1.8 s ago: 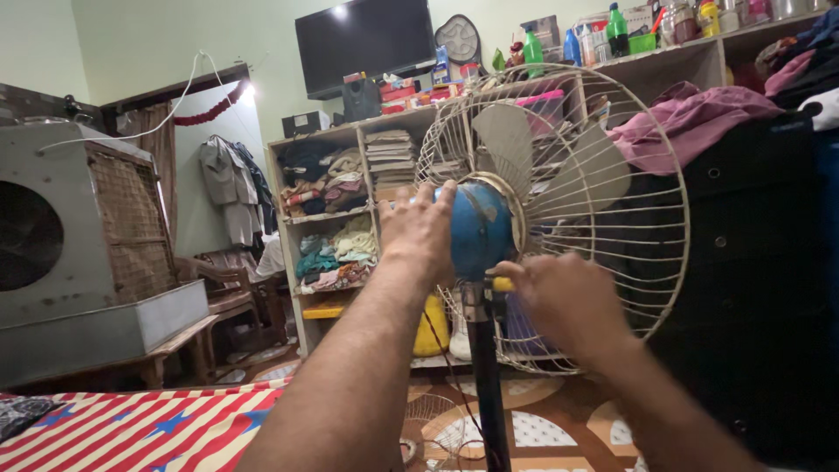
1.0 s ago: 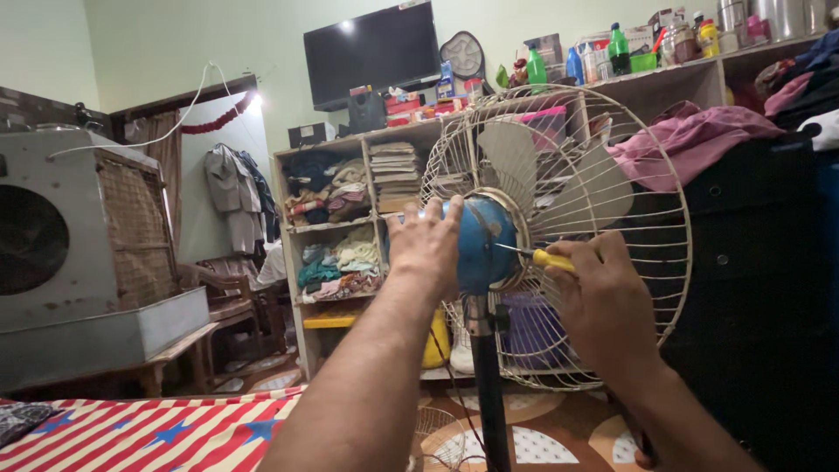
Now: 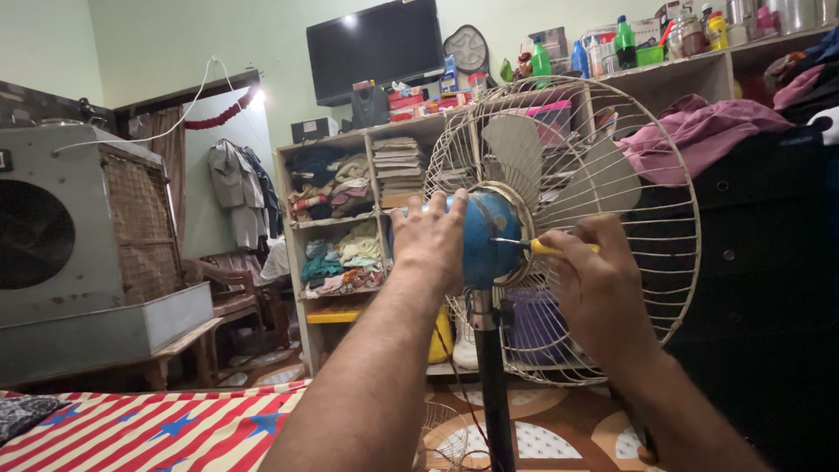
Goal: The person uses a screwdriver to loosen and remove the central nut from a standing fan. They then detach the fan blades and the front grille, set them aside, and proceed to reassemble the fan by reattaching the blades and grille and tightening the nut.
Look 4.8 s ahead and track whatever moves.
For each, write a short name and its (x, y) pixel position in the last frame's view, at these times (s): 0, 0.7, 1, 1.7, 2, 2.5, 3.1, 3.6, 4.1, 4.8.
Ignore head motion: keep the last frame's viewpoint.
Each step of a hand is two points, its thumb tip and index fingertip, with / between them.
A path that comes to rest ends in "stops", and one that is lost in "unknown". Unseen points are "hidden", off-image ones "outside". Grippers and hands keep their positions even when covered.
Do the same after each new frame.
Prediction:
yellow-handled screwdriver: (540, 245) (531, 237) (536, 245) (538, 247) (537, 244) (534, 241) (544, 243) (540, 242) (532, 257) (688, 201)
right hand: (555, 256)/(548, 234) (549, 250)/(540, 228) (553, 256)/(544, 235) (555, 257)/(546, 234) (560, 252)/(549, 234) (557, 247)/(541, 228) (553, 254)/(553, 240) (539, 251)/(559, 221) (538, 239)/(563, 274) (647, 208)/(645, 234)

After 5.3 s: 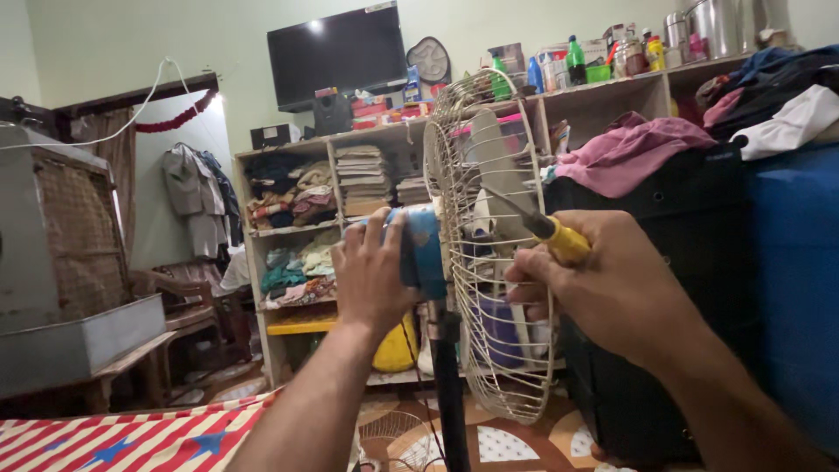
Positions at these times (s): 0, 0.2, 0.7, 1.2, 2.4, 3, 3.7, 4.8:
standing fan with blue motor and wire grille: (461, 252) (463, 255) (462, 254) (480, 250) (505, 250) (509, 250) stops
yellow-handled screwdriver: (556, 235) (560, 236) (565, 239) (685, 248) (670, 217) (514, 264) (506, 257) (511, 257)
left hand: (422, 291)/(399, 213) (412, 272)/(396, 252) (410, 261)/(403, 263) (376, 236)/(366, 240) (459, 189)/(426, 198) stops
right hand: (516, 251)/(517, 263) (519, 250)/(523, 261) (521, 251)/(522, 262) (595, 242)/(627, 259) (634, 212)/(656, 258) (519, 272)/(518, 253) (518, 270)/(512, 245) (521, 269)/(520, 250)

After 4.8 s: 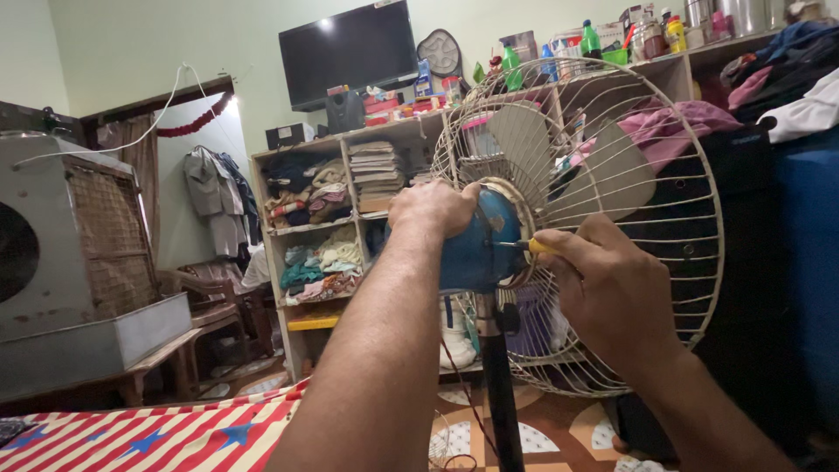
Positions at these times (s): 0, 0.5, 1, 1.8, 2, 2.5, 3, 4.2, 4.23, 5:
right hand: (545, 258)/(543, 238) (547, 260)/(538, 238) (537, 249)/(548, 239) (554, 260)/(584, 280) (556, 248)/(558, 234) (551, 255)/(558, 245) (552, 252)/(557, 242) (548, 254)/(550, 229) (548, 254)/(550, 230) (531, 247)/(541, 231)

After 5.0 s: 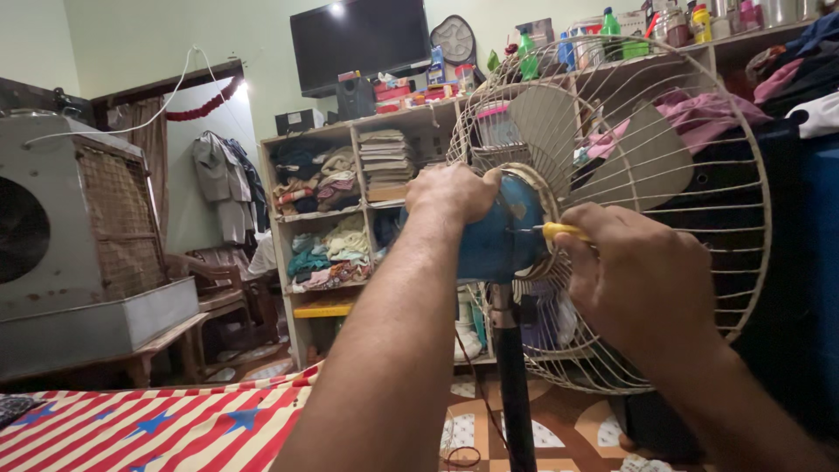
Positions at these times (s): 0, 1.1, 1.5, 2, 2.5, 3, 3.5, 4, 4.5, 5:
standing fan with blue motor and wire grille: (554, 223) (551, 222) (556, 220) (547, 219) (492, 215) (479, 227) (479, 231) (477, 231) (481, 226) (487, 230)
yellow-handled screwdriver: (554, 231) (551, 231) (492, 336) (765, 139) (478, 249) (382, 287) (645, 285) (596, 341) (602, 353) (587, 344)
left hand: (500, 171)/(461, 179) (501, 170)/(462, 180) (502, 165)/(461, 176) (531, 258)/(494, 179) (464, 266)/(454, 197) (341, 168)/(405, 198) (383, 223)/(392, 186) (364, 221)/(388, 179) (337, 204)/(318, 214) (337, 229)/(322, 233)
right hand: (558, 235)/(569, 218) (560, 248)/(567, 229) (501, 330)/(519, 328) (708, 159)/(718, 188) (493, 287)/(489, 241) (387, 357)/(384, 290) (599, 300)/(606, 307) (564, 350)/(558, 354) (562, 361)/(558, 362) (546, 352)/(550, 359)

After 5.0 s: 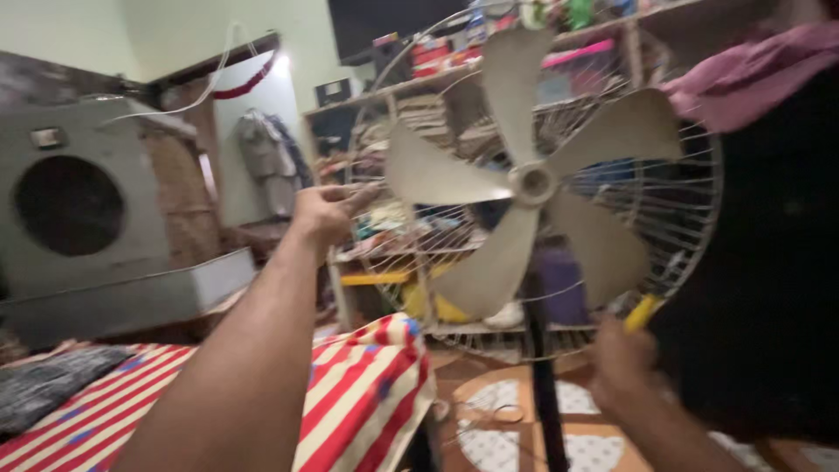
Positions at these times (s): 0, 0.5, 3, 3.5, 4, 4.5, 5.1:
standing fan with blue motor and wire grille: (531, 187) (536, 185) (542, 183) (531, 159) stops
yellow-handled screwdriver: (644, 309) (735, 268) hidden (672, 257) (628, 238) (657, 223) (667, 222)
small metal screw: hidden hidden hidden hidden (533, 256) (539, 263) (549, 267)
left hand: (372, 193)/(359, 197) (334, 331)/(326, 321) (343, 349)/(344, 343) (318, 245)/(314, 238) (525, 266)/(532, 254) (534, 275)/(528, 248) (542, 277)/(527, 238)
right hand: (597, 317)/(601, 324) (675, 279)/(704, 286) (736, 271)/(742, 289) (610, 273)/(609, 282) (552, 263)/(590, 276) (569, 261)/(605, 271) (575, 262)/(623, 266)

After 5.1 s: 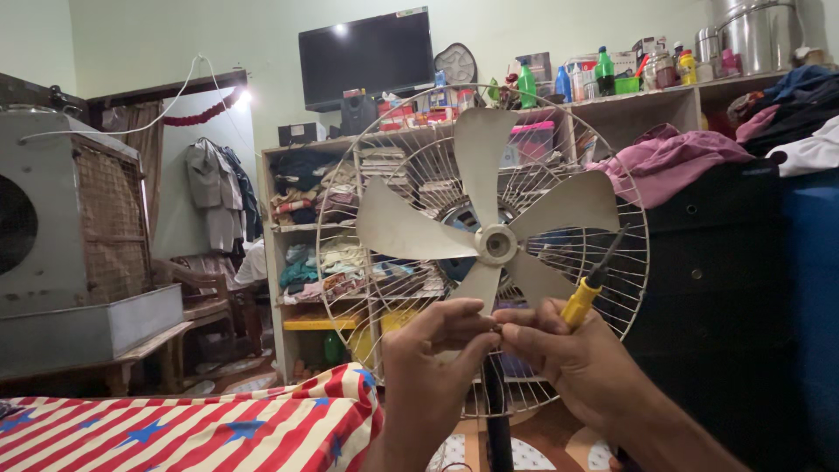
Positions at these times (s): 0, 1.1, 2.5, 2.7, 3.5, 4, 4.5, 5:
yellow-handled screwdriver: (583, 296) (514, 357) (539, 335) (550, 324) (646, 318) (663, 326) (618, 317) (596, 320)
left hand: (492, 336)/(481, 302) (467, 349)/(469, 348) (493, 371)/(505, 363) (489, 366)/(495, 361) (444, 367)/(463, 359) (475, 195)/(435, 208) (507, 220)/(450, 195) (467, 238)/(451, 217)
right hand: (517, 324)/(553, 329) (481, 374)/(487, 359) (510, 365)/(499, 365) (506, 353)/(504, 356) (589, 329)/(610, 345) (611, 330)/(627, 342) (583, 333)/(587, 330) (560, 356)/(589, 364)

